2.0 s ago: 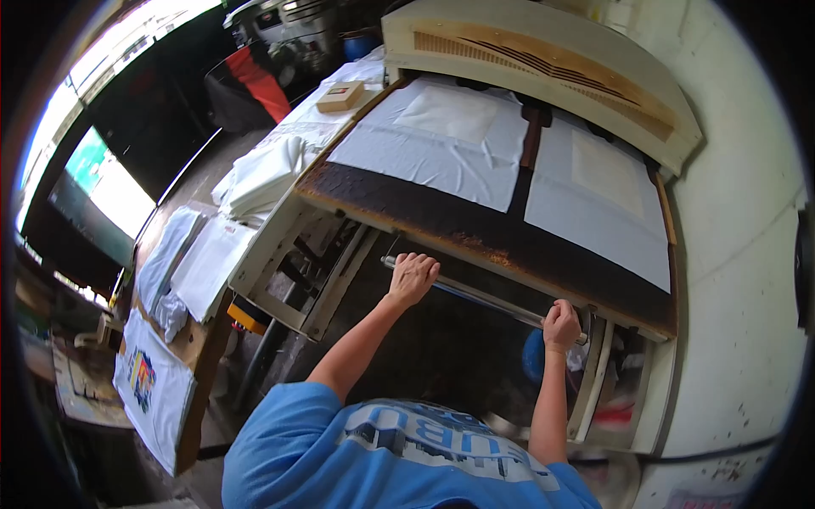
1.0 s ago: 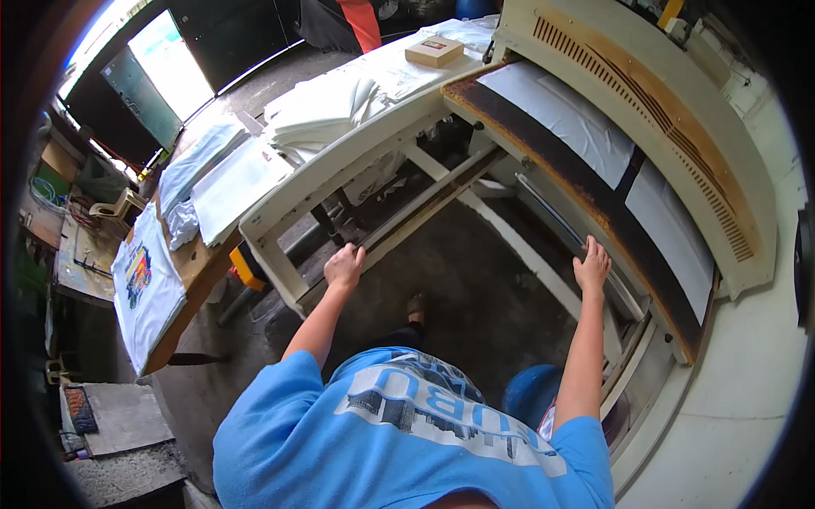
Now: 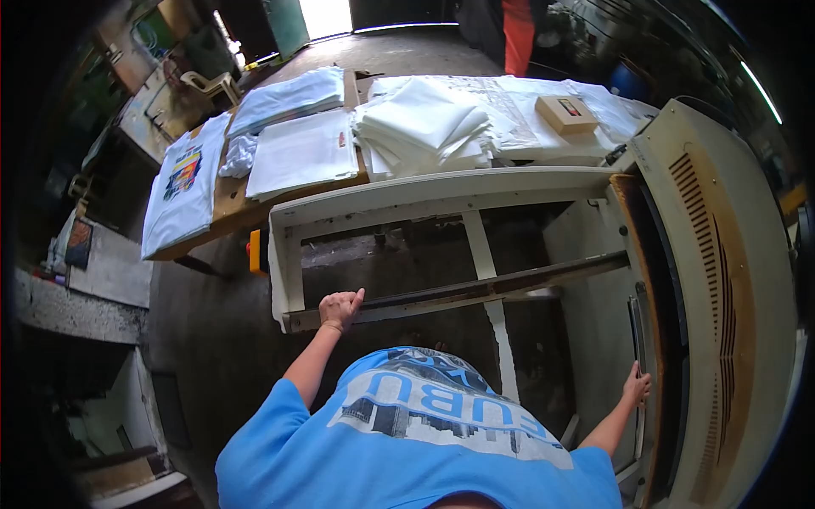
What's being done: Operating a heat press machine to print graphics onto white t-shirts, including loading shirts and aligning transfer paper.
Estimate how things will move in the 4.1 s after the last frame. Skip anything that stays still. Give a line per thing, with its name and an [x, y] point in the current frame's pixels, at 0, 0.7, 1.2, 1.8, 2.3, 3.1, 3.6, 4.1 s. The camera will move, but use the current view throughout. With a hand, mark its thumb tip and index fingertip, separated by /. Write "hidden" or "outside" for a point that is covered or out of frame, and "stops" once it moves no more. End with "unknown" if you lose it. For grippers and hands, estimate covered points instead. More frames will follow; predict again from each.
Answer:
heat press sliding tray with metal handle: [662, 324] [669, 298] [671, 289] [671, 294] [684, 311] stops
left hand: [363, 291]/[354, 305] [358, 288]/[350, 302] [358, 290]/[348, 302] [363, 292]/[352, 300] [363, 294]/[352, 302] [336, 181]/[337, 151] [360, 257]/[379, 279] [378, 290]/[378, 333]
right hand: [638, 363]/[645, 376] [663, 343]/[668, 356] [668, 340]/[675, 351] [670, 340]/[677, 351] [637, 324]/[651, 322] [657, 224]/[669, 218] [598, 283]/[580, 295] [547, 285]/[549, 313]

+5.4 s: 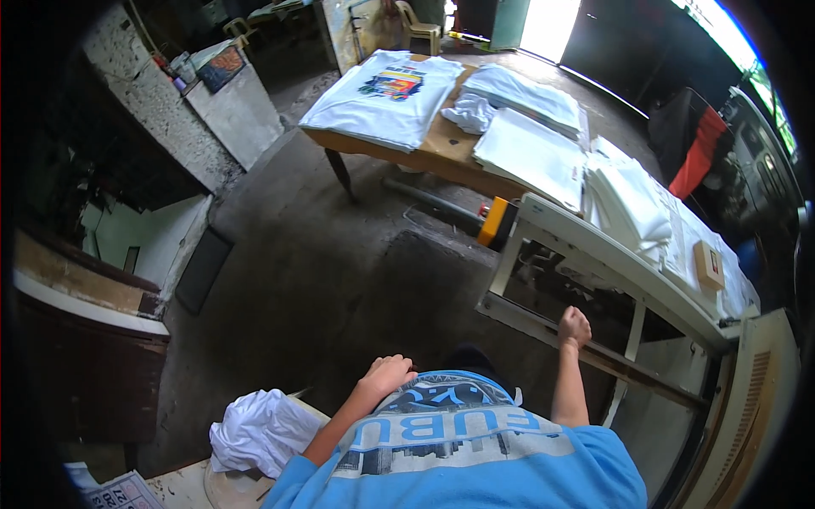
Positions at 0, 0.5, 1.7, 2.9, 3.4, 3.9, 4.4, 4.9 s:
left hand: [417, 373]/[407, 370] [381, 322]/[375, 317] [395, 174]/[396, 175] [480, 125]/[478, 125] stops
right hand: [572, 307]/[570, 315] [577, 320]/[574, 328] [573, 215]/[576, 220] [614, 182]/[627, 180] [621, 210]/[633, 212] [641, 205]/[650, 208] [649, 229]/[659, 237] [634, 220]/[646, 226]

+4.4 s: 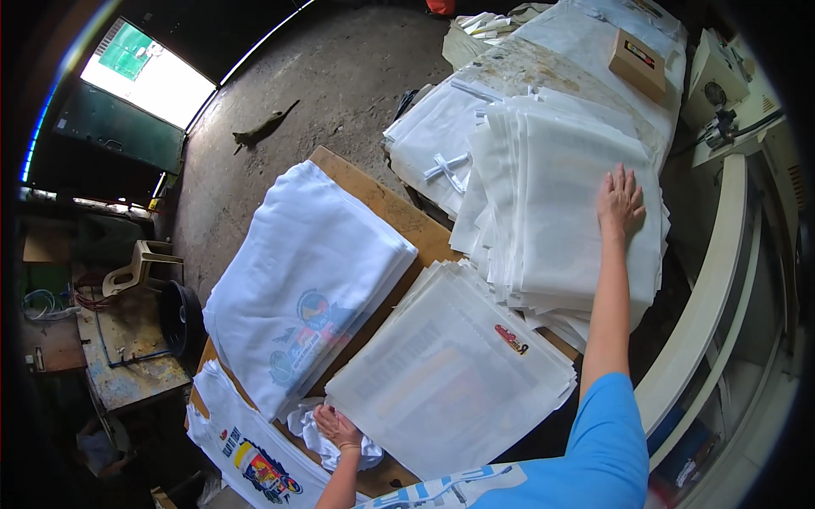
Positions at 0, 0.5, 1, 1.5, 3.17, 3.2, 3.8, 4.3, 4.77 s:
left hand: [340, 414]/[332, 410] [340, 410]/[331, 407] [341, 411]/[332, 407] [345, 398]/[335, 396] outside outside unknown
right hand: [611, 177]/[626, 166] [593, 202]/[609, 185] [554, 204]/[566, 183] [474, 240]/[481, 209] outside outside outside outside outside

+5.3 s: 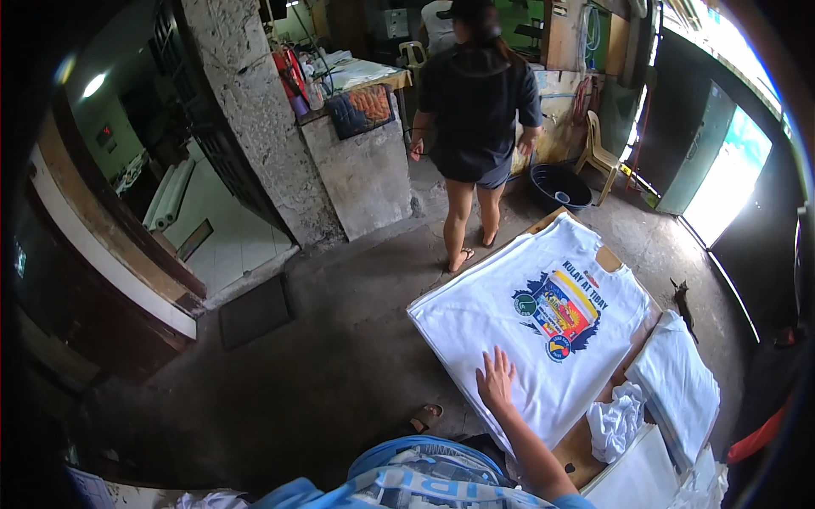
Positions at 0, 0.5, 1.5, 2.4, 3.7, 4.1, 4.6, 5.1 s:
left hand: [365, 450]/[365, 451] [378, 451]/[376, 449] [345, 461]/[347, 459] [332, 334]/[335, 335] [341, 294]/[344, 294] [311, 331]/[312, 334] [318, 341]/[319, 342] [314, 338]/[318, 339]
right hand: [477, 372]/[485, 354] [440, 348]/[450, 324] [455, 347]/[460, 325] [471, 316]/[482, 322] [462, 321]/[471, 322] [469, 318]/[480, 316] [472, 273]/[487, 268] [478, 330]/[495, 326]

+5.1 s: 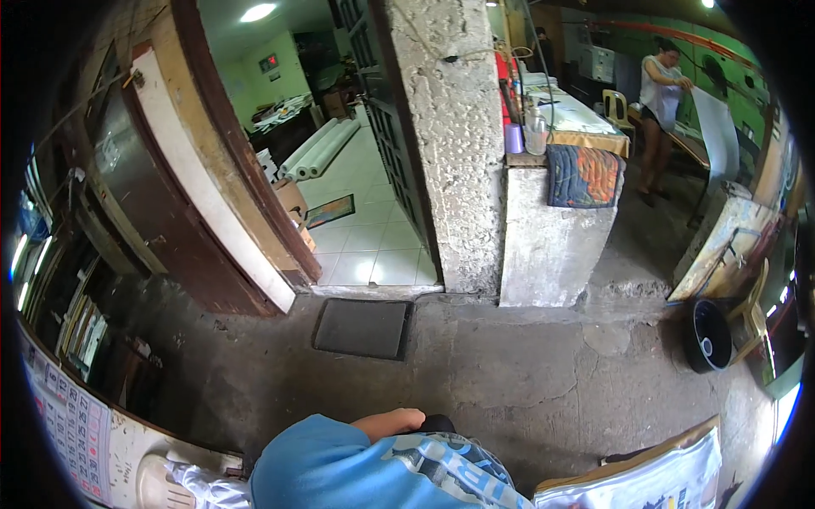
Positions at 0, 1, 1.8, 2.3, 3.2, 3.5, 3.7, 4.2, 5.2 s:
left hand: [416, 427]/[419, 426] [431, 421]/[434, 420] [413, 427]/[411, 429] [580, 408]/[586, 408] [672, 311]/[701, 341] [694, 270]/[696, 317] [674, 282]/[650, 308] [622, 302]/[623, 305] [526, 457]/[519, 460]
right hand: [574, 504]/[590, 506] [567, 500]/[582, 505] [599, 477]/[619, 473] [591, 476]/[604, 473] [584, 483]/[595, 480] [584, 481]/[597, 478] [583, 480]/[597, 477] [569, 444]/[581, 451] [360, 382]/[357, 384]

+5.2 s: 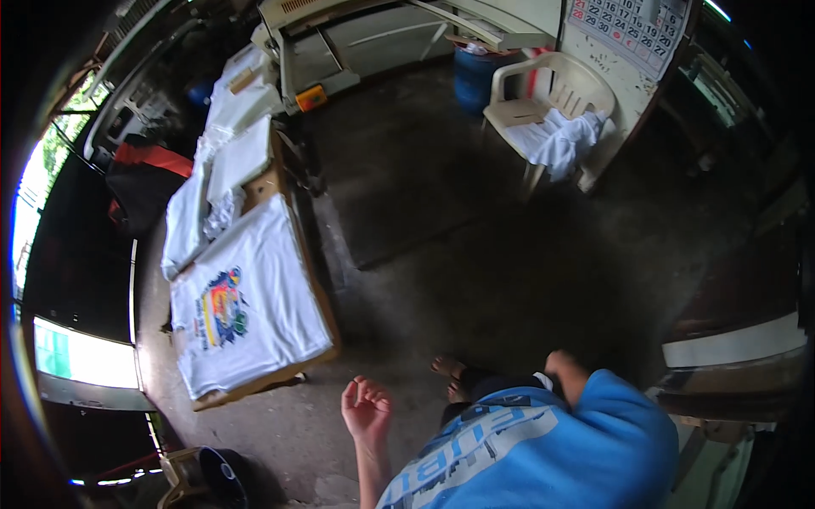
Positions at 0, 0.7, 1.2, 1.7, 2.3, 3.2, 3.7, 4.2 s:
left hand: [348, 387]/[352, 383] [456, 301]/[468, 300] [607, 242]/[614, 244] [651, 210]/[657, 213] [615, 103]/[618, 107] [655, 23]/[650, 17] [661, 27]/[650, 16] [661, 27]/[657, 22]
right hand: [547, 359]/[549, 355] [518, 381]/[513, 380] [614, 316]/[611, 316] [624, 317]/[622, 320] [638, 174]/[637, 172] [648, 71]/[648, 68] stops

